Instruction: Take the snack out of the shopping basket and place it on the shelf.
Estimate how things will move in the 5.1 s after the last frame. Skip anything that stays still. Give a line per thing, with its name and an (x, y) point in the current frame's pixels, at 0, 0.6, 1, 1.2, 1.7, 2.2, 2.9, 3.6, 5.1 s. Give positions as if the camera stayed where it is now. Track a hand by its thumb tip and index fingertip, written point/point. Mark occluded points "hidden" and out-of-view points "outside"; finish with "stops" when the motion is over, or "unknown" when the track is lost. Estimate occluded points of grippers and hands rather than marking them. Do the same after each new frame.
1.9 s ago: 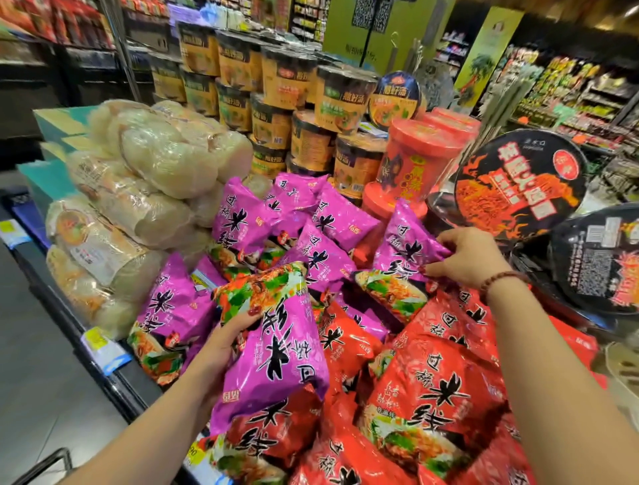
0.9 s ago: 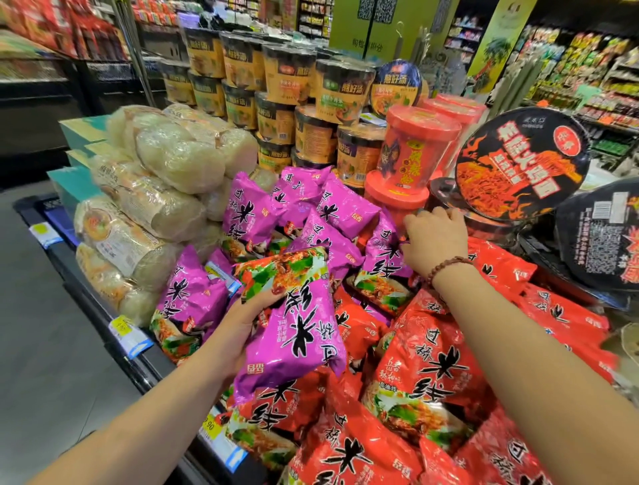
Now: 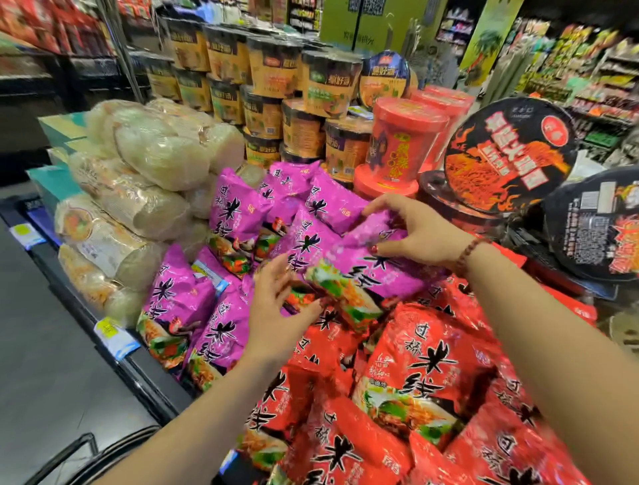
purple rice noodle packet: (367, 272) (368, 272) (367, 276) (367, 277) (394, 265) stops
left hand: (324, 301)/(293, 255) (360, 320)/(353, 266) (363, 322)/(349, 269) (353, 326)/(349, 270) (177, 349)/(185, 311) outside outside outside outside
right hand: (370, 252)/(364, 219) (363, 265)/(364, 209) (363, 266)/(360, 218) (364, 265)/(365, 217) (239, 320)/(257, 283) outside/(138, 445) outside outside outside

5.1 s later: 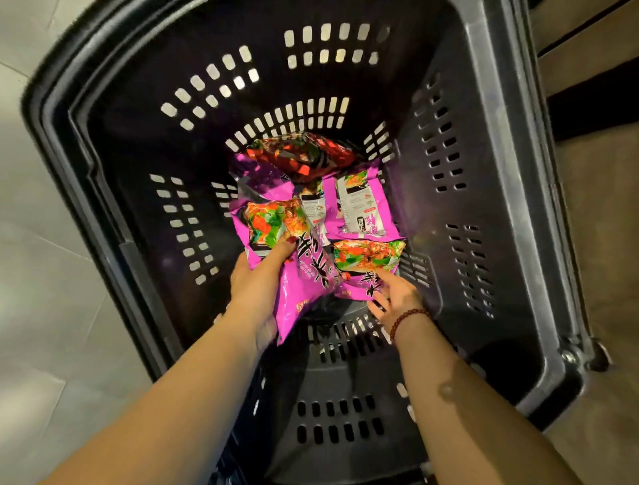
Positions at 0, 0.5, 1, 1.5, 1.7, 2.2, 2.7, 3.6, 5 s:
purple rice noodle packet: (290, 258) (296, 245) hidden hidden hidden hidden hidden hidden hidden
purple rice noodle packet: (365, 266) (363, 276) (359, 290) hidden hidden hidden hidden hidden hidden
left hand: (297, 239)/(284, 236) (292, 230)/(283, 222) (284, 218)/(281, 207) unknown

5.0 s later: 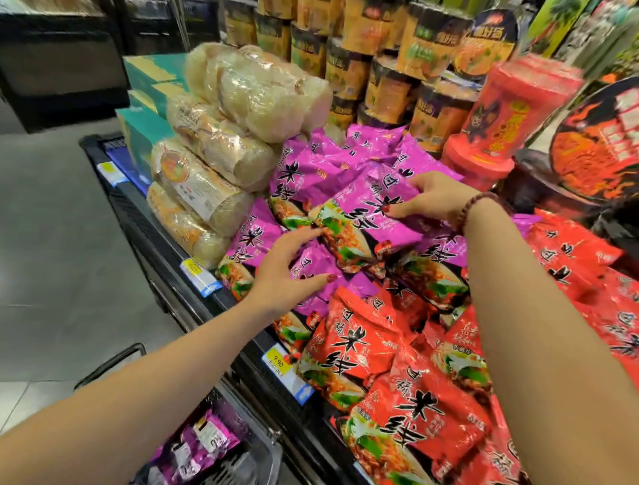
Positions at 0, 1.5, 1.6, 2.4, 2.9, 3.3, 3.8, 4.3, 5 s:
purple rice noodle packet: (363, 215) (373, 215) (372, 215) (379, 223) stops
purple rice noodle packet: (183, 458) (183, 458) (183, 458) (183, 458) (183, 458) (183, 458) (183, 458) (173, 454) (130, 431)
left hand: (336, 277)/(326, 227) (371, 262)/(369, 208) (370, 263)/(367, 209) (195, 321)/(202, 300) (47, 448)/(53, 412) (62, 480)/(51, 467) (92, 480)/(64, 461) (88, 482)/(64, 461) (92, 425)/(112, 423)
right hand: (383, 215)/(393, 204) (373, 226)/(380, 175) (372, 224)/(377, 175) (263, 291)/(271, 252) (148, 393)/(159, 360) (173, 430)/(185, 411) (161, 465)/(174, 452) (155, 456)/(157, 457) (131, 442)/(131, 441)

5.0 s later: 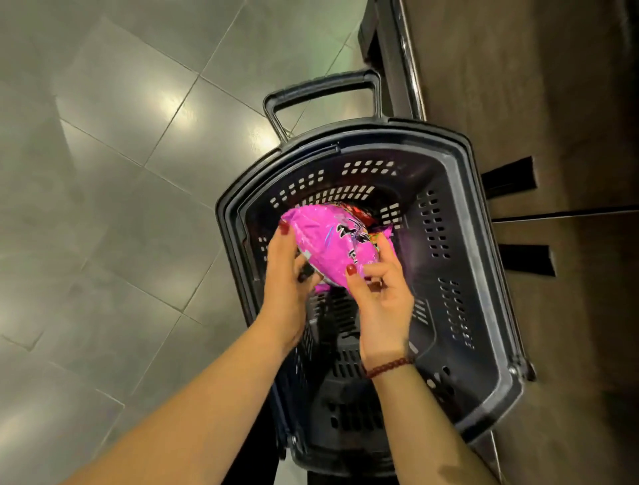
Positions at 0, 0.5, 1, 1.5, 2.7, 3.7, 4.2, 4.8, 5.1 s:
purple rice noodle packet: (332, 240) (332, 274) (369, 243) (331, 253) (332, 277) hidden hidden hidden hidden
purple rice noodle packet: (385, 240) (385, 240) (381, 248) (377, 257) (405, 298) hidden hidden hidden hidden
left hand: (304, 218)/(317, 218) (326, 266)/(336, 243) (319, 201)/(327, 204) (337, 265)/(328, 257) (330, 310)/(326, 288) unknown
right hand: (343, 271)/(351, 278) (363, 273)/(400, 217) (367, 267)/(366, 251) (387, 268)/(380, 271) (388, 303)/(403, 291) unknown

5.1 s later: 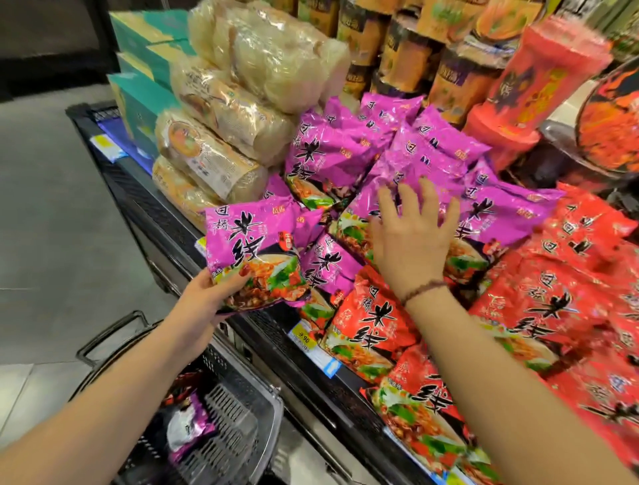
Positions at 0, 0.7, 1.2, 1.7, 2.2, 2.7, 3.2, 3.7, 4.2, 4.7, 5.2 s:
purple rice noodle packet: (256, 254) (254, 239) (257, 195) (291, 170) (318, 159) (320, 160) (318, 163) stops
red rice noodle packet: (183, 388) (183, 388) (183, 388) (183, 388) (183, 388) (183, 388) (183, 388) (183, 388) (183, 388) (183, 388) (168, 393)
left hand: (257, 277)/(249, 264) (253, 257)/(248, 247) (259, 215)/(252, 204) (271, 205)/(271, 182) (307, 179)/(285, 126) (322, 215)/(324, 162) (309, 225)/(321, 168) (241, 236)/(246, 208) (79, 378)/(86, 358) (102, 437)/(80, 414) (103, 435)/(76, 417)
right hand: (377, 223)/(386, 196) (343, 243)/(349, 196) (319, 210)/(323, 141) (340, 181)/(340, 119) (351, 155)/(357, 138) (329, 175)/(332, 132) (323, 182)/(329, 136) (272, 215)/(272, 180) (162, 344)/(167, 322) (167, 409)/(173, 389) (165, 415)/(176, 392)

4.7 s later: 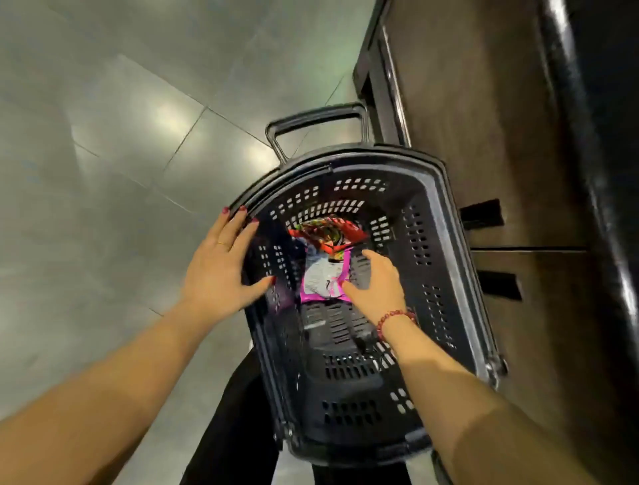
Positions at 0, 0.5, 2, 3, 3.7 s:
red rice noodle packet: (329, 234) (324, 233) (243, 243) (253, 254) hidden
purple rice noodle packet: (326, 277) (326, 277) (324, 277) (350, 281) hidden
left hand: (273, 275)/(253, 221) (269, 264)/(247, 218) (243, 251)/(241, 231) (257, 257)/(249, 236) unknown
right hand: (347, 282)/(360, 257) (314, 256)/(333, 238) (334, 290)/(342, 272) (333, 296)/(350, 285) unknown

